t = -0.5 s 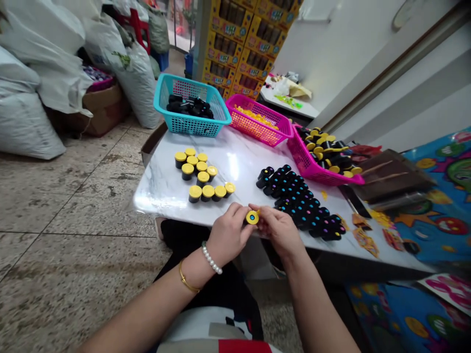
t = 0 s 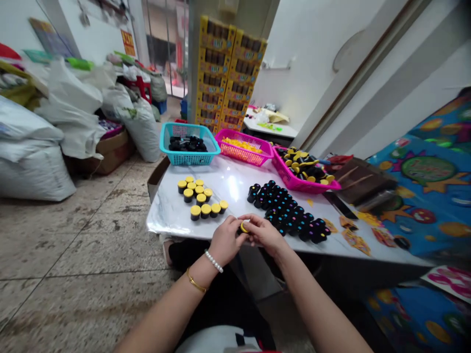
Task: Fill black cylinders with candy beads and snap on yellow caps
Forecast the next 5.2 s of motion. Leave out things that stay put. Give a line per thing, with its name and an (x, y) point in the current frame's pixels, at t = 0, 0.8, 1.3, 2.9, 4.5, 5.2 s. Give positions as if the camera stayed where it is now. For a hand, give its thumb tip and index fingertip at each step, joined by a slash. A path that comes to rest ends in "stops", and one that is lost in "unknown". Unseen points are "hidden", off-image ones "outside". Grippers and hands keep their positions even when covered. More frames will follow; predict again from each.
left hand: (247, 233)/(247, 227) (246, 237)/(246, 231) (233, 243)/(231, 227) (199, 171)/(197, 172) unknown
right hand: (242, 223)/(240, 220) (243, 224)/(242, 226) (246, 223)/(242, 223) (222, 243)/(222, 223) unknown

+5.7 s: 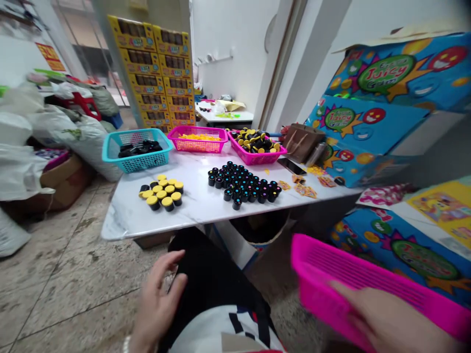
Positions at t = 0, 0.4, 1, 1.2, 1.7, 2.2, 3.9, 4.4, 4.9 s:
bunch of yellow-capped black cylinders: (163, 193) (163, 193) (165, 196) (169, 199) (176, 263) (183, 272) stops
shallow pink basket: hidden (185, 290) (168, 259) (159, 256) (153, 280) (161, 274) (160, 236) stops
pink basket of yellow caps: (199, 139) (199, 139) (199, 139) (199, 139) (199, 139) (199, 139) (207, 132) (207, 130) (175, 166)
left hand: (178, 270)/(179, 253) (121, 309)/(132, 291) (117, 279)/(117, 272) (108, 283)/(111, 274) (103, 305)/(110, 283) (107, 309)/(118, 283) unknown

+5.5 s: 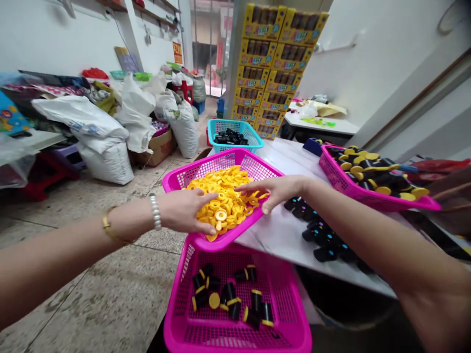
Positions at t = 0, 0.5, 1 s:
left hand: (219, 231)/(220, 193) (233, 185)/(233, 178) (181, 190)/(175, 180)
right hand: (258, 215)/(237, 190) (227, 219)/(221, 173) (226, 201)/(222, 186)

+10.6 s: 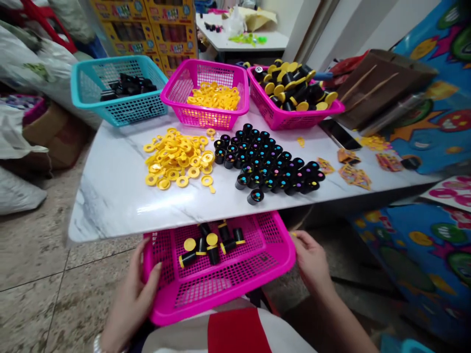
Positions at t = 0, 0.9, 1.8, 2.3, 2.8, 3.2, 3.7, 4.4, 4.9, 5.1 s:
black cylinder: (255, 197) (254, 196) (224, 206) (224, 210) (223, 210) (224, 210) (224, 208) (224, 211) stops
yellow cap: (294, 234) (266, 218) (224, 204) (217, 205) (215, 204) (215, 203) (219, 201) (218, 206) (220, 208) (216, 205)
right hand: (284, 235)/(283, 236) (273, 212)/(271, 208) (230, 201)/(228, 195) (220, 195)/(220, 194) (215, 198)/(219, 198) (217, 197)/(219, 198) (216, 196)/(224, 194) (229, 199)/(227, 197) (224, 198)/(223, 202) (212, 202)/(218, 200)

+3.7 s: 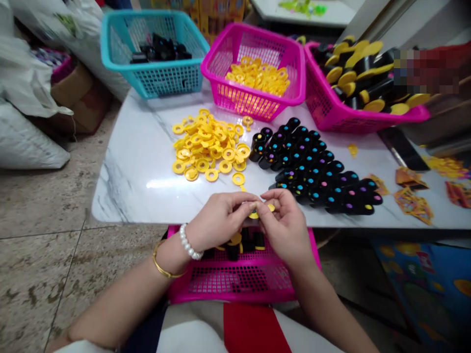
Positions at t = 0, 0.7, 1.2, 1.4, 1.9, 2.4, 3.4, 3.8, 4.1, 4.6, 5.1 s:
black cylinder: (251, 213) (249, 216) (252, 221) (249, 218) (236, 254) hidden hidden hidden hidden hidden hidden
yellow cap: (256, 210) (253, 215) (254, 217) (249, 212) (250, 251) hidden hidden hidden hidden hidden hidden
black cylinder: hidden (275, 190) (275, 190) (275, 190) (275, 190) (276, 189) (222, 205) (217, 205) (220, 206) (218, 203) (220, 207)
yellow cap: (238, 179) (238, 179) (238, 179) (238, 179) (238, 179) (238, 179) (242, 210) (222, 208) (225, 205) (227, 198) (225, 205)
left hand: (253, 206)/(264, 207) (254, 224)/(256, 221) (253, 226)/(255, 222) (252, 223)/(253, 211) (181, 258)/(182, 245) (175, 244)/(179, 232) (221, 215)/(220, 203) (223, 213)/(220, 202) (219, 214)/(220, 202) (227, 212)/(220, 200) (226, 216)/(221, 199)
right hand: (255, 204)/(261, 201) (271, 212)/(264, 206) (263, 208)/(258, 211) (247, 209)/(252, 207) (256, 261)/(243, 250) (285, 200)/(280, 177) (243, 231)/(231, 210) (218, 208)/(219, 209) (215, 199)/(219, 196) (217, 194)/(223, 197) (220, 193)/(222, 196)

